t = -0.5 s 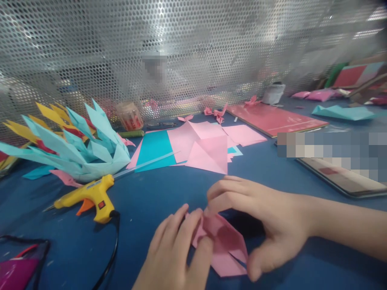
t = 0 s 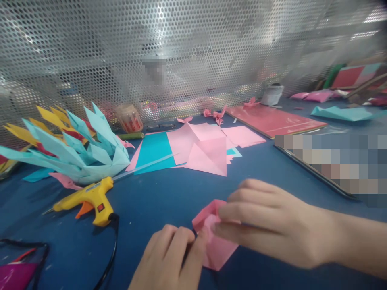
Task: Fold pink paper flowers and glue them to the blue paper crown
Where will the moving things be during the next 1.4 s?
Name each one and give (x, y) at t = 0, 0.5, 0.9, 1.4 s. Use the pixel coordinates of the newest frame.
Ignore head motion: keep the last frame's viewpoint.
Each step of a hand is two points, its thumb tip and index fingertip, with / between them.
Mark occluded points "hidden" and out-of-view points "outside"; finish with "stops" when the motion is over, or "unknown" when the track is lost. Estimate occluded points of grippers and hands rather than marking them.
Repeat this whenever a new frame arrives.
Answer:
right hand: (228, 221)/(221, 230) (239, 231)/(225, 244) (238, 235)/(222, 244) (244, 246)/(226, 255)

